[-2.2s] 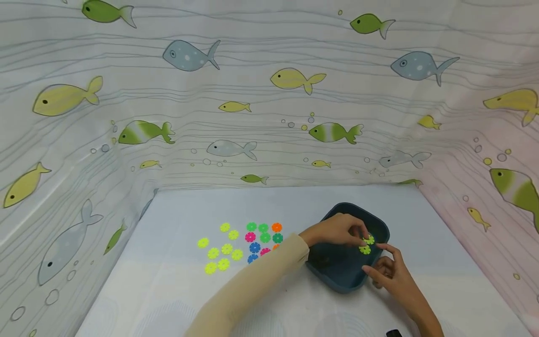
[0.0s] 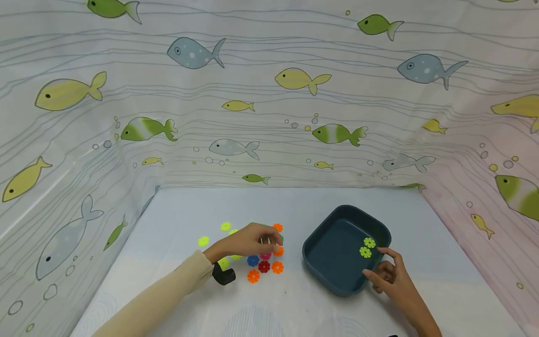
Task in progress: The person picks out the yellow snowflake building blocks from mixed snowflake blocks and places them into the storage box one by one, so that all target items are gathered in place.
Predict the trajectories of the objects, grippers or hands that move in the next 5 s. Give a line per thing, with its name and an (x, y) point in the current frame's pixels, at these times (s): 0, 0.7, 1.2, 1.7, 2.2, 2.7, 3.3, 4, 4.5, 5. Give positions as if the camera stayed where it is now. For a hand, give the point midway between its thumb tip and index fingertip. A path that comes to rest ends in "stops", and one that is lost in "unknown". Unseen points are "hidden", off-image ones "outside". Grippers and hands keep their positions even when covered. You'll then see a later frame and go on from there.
yellow snowflake block: (226, 227) (226, 227) (226, 227) (226, 225) (226, 224) (224, 224) (225, 224) (235, 222) (241, 223) (251, 225)
left hand: (273, 249) (242, 237) (226, 231) (223, 227) (223, 226) (221, 227) (221, 223) (231, 222) (236, 223) (246, 225)

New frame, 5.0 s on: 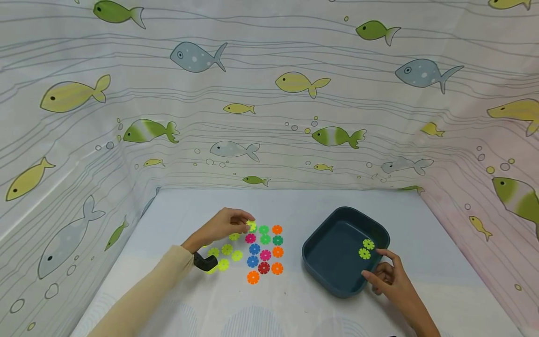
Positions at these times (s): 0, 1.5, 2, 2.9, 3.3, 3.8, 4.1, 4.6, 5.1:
yellow snowflake block: (251, 226) (283, 232) (295, 234) (317, 245) (326, 247) (338, 249) (347, 248) (357, 251) (361, 259)
left hand: (246, 226) (277, 233) (290, 235) (312, 245) (321, 248) (335, 249) (345, 246) (355, 250) (358, 258)

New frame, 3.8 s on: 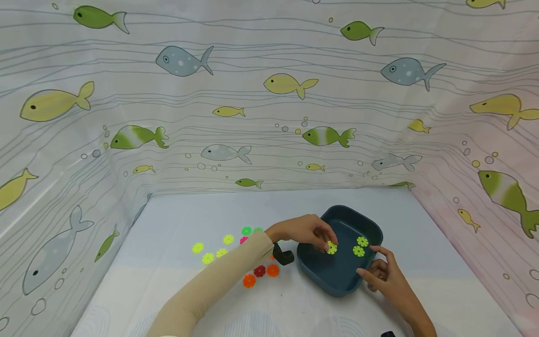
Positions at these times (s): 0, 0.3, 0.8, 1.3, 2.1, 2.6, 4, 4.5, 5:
yellow snowflake block: (331, 248) (340, 247) (351, 249) (354, 257) stops
left hand: (328, 248) (338, 245) (348, 248) (352, 256) (352, 259) (351, 258) (315, 237) (286, 233) (256, 234)

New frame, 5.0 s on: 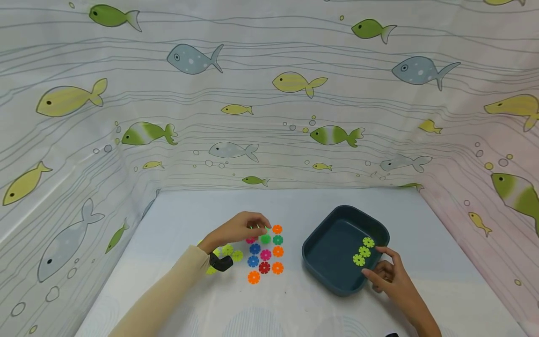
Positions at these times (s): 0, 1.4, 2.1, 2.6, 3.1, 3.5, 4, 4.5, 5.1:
yellow snowflake block: (205, 243) (205, 243) (205, 243) (202, 245) (201, 244) (204, 243) (210, 239) (222, 234) (235, 230)
left hand: (262, 232) (212, 252) (201, 242) (201, 248) (199, 248) (201, 244) (205, 238) (216, 234) (230, 231)

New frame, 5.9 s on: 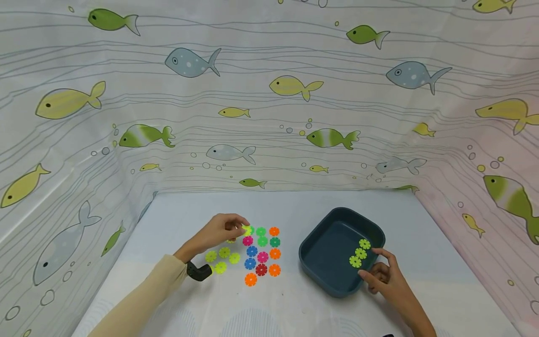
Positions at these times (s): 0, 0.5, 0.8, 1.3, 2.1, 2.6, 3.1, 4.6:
yellow snowflake block: (247, 230) (256, 231) (262, 231) (273, 231) (290, 234) (303, 238) (316, 244) (339, 262)
left hand: (241, 230) (251, 231) (256, 231) (267, 231) (285, 235) (298, 239) (311, 245) (336, 261)

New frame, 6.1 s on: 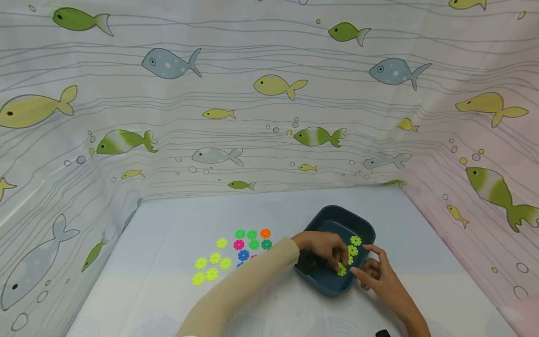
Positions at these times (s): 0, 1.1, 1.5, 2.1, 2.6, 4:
left hand: (339, 270) (339, 264) (332, 257) (317, 248) (296, 245) (217, 254)

